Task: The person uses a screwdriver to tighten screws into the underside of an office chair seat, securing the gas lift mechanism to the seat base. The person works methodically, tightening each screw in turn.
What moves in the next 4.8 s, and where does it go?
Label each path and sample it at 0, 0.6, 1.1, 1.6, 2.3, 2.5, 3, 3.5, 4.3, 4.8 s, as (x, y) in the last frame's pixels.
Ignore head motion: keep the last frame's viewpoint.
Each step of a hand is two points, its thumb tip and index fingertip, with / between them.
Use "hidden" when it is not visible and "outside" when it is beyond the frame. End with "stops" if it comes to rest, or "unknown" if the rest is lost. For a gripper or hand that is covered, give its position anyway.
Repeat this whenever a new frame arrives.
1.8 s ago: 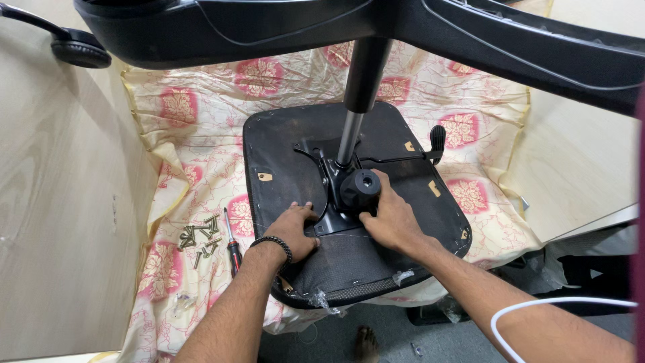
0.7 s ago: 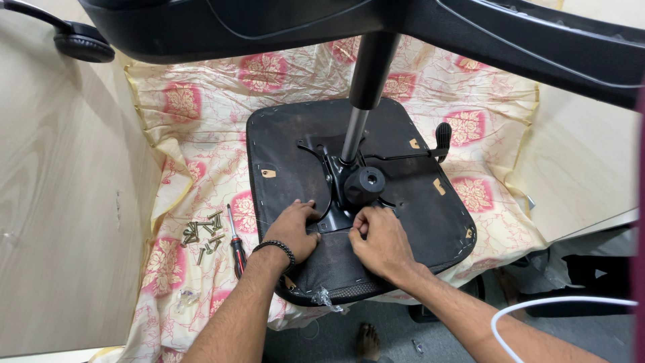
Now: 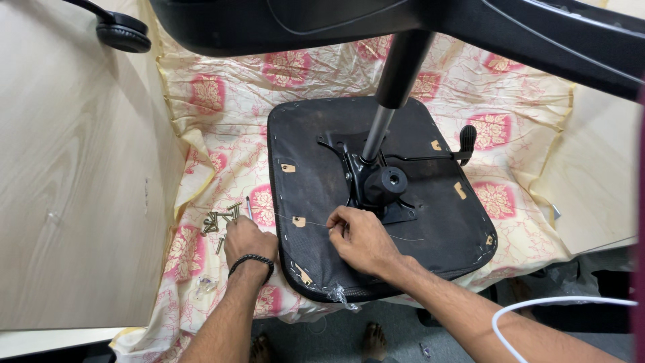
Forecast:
red and black screwdriver: (250, 213) (245, 224) (286, 192) (305, 203) (345, 203) (353, 204) (340, 214) (311, 212) (272, 193) (277, 198)
left hand: (265, 235)/(250, 228) (261, 229)/(242, 239) (297, 198)/(296, 204) (315, 207)/(309, 211) (343, 192)/(340, 205) (335, 193)/(342, 197) (280, 226)/(279, 220) (246, 234)/(236, 224) (224, 215)/(224, 207) (225, 206)/(229, 199)
right hand: (337, 229)/(332, 226) (315, 238)/(310, 235) (307, 212)/(306, 224) (319, 233)/(325, 225) (357, 225)/(361, 222) (358, 220)/(366, 223) (348, 235)/(353, 221) (321, 230)/(322, 216) (287, 208)/(288, 194) (292, 213)/(292, 200)

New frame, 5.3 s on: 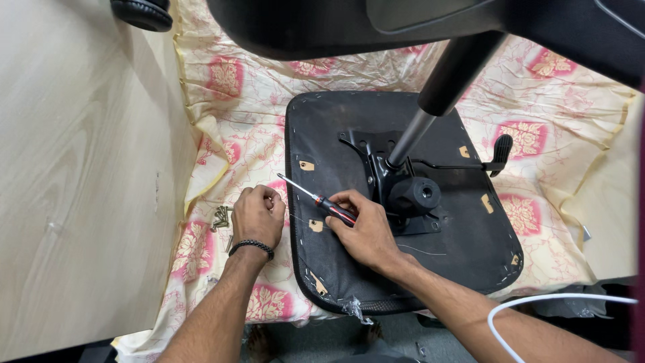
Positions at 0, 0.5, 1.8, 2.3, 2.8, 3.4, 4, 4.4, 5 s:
red and black screwdriver: (321, 201) (352, 202) (480, 207) (477, 155) (461, 145) (463, 130) (463, 118) stops
brass screw: (269, 201) (304, 197) hidden hidden hidden hidden hidden hidden hidden
chair base with gas lift and mounting plate: (394, 180) (394, 180) (394, 180) (407, 183) (400, 178) (404, 178) (405, 177) (407, 177) (412, 177)
black chair seat: (397, 198) (397, 198) (405, 201) (416, 200) (404, 198) stops
left hand: (277, 199)/(273, 200) (325, 188)/(315, 195) (381, 243)/(357, 216) (368, 237)/(371, 210) (366, 235)/(352, 218) (369, 233)/(361, 221) (375, 229)/(367, 210) (376, 230)/(370, 213) (379, 233)/(373, 214)
right hand: (329, 220)/(333, 201) (362, 222)/(363, 201) (478, 166)/(474, 173) (439, 126)/(449, 126) (425, 112)/(428, 109) (418, 115)/(425, 117) (422, 113)/(435, 116) (424, 113)/(434, 114) (428, 114)/(436, 115)

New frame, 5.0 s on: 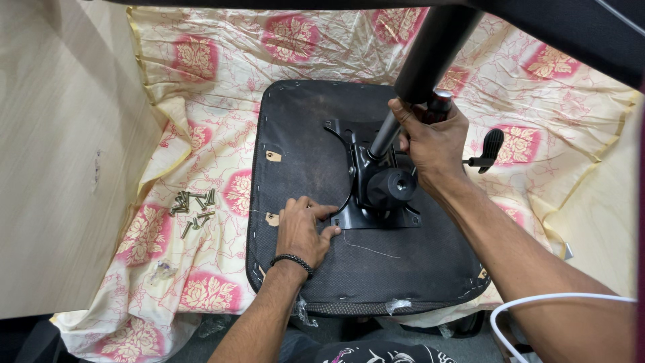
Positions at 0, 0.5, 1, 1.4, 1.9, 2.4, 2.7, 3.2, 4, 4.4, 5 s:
red and black screwdriver: (436, 111) (438, 111) (434, 116) (432, 115) (473, 162) (440, 199) (409, 195) (397, 197) (388, 194) (381, 195) (369, 191)
brass screw: hidden hidden hidden hidden (309, 210) (329, 218) (330, 213) (331, 215) stops
left hand: (340, 231)/(336, 211) (338, 227)/(337, 209) (338, 227)/(338, 211) (334, 231)/(332, 214) (313, 211)/(325, 200) (329, 221)/(328, 212) (329, 215)/(327, 204) (331, 216)/(330, 209) (333, 219)/(334, 209) (332, 221)/(331, 202) (331, 221)/(331, 209)
right hand: (393, 103)/(404, 106) (395, 102)/(408, 111) (395, 101)/(408, 113) (390, 103)/(402, 109) (449, 132)/(460, 148) (436, 176)/(427, 182) (400, 179)/(406, 173) (385, 187)/(385, 189) (383, 196)/(387, 174) (376, 199)/(380, 178) (363, 194)/(366, 174)

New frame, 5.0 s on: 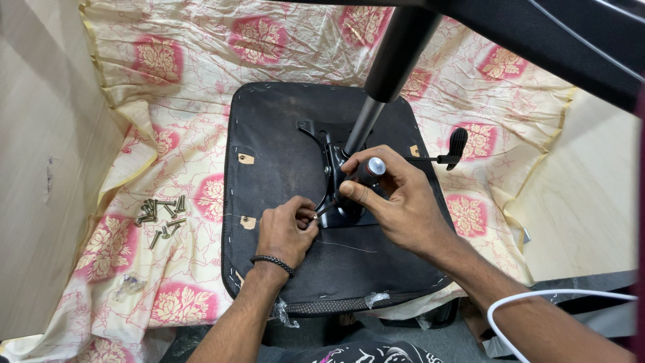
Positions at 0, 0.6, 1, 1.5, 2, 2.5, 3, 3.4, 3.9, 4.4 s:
red and black screwdriver: (351, 188) (345, 187) (341, 187) (339, 186) (339, 185) (345, 184) (344, 185) (343, 183) (342, 181) (338, 180)
right hand: (344, 191)/(346, 172) (331, 192)/(338, 159) (325, 186)/(336, 165) (344, 187)/(334, 159) (329, 191)/(335, 172) (334, 178)/(348, 172) (354, 192)/(346, 174) (338, 191)/(353, 170) (326, 181)/(343, 173) (336, 184)/(335, 169)

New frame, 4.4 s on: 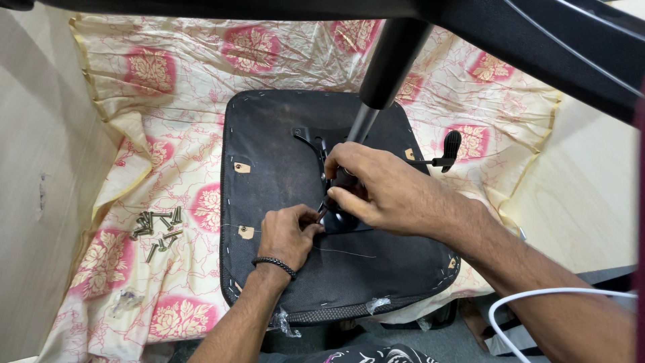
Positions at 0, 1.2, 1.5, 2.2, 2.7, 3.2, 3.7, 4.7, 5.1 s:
right hand: (335, 193)/(334, 177) (315, 196)/(332, 182) (323, 184)/(342, 175) (325, 200)/(333, 177) (312, 197)/(314, 171) (313, 203)/(327, 180) (331, 195)/(323, 173) (323, 201)/(322, 179) (329, 197)/(320, 172)

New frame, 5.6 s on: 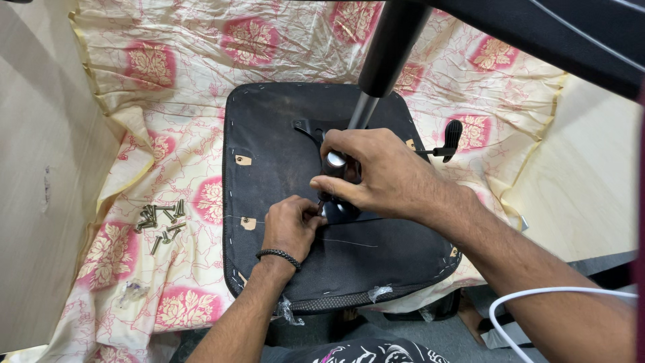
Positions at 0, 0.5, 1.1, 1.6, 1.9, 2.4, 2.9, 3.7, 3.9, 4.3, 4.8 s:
right hand: (318, 187)/(331, 164) (341, 184)/(313, 156) (320, 182)/(319, 146) (332, 180)/(325, 154) (329, 183)/(343, 160) (350, 174)/(331, 149) (328, 176)/(336, 153) (321, 183)/(336, 157) (325, 178)/(326, 152) (333, 176)/(336, 154) (326, 180)/(327, 157)

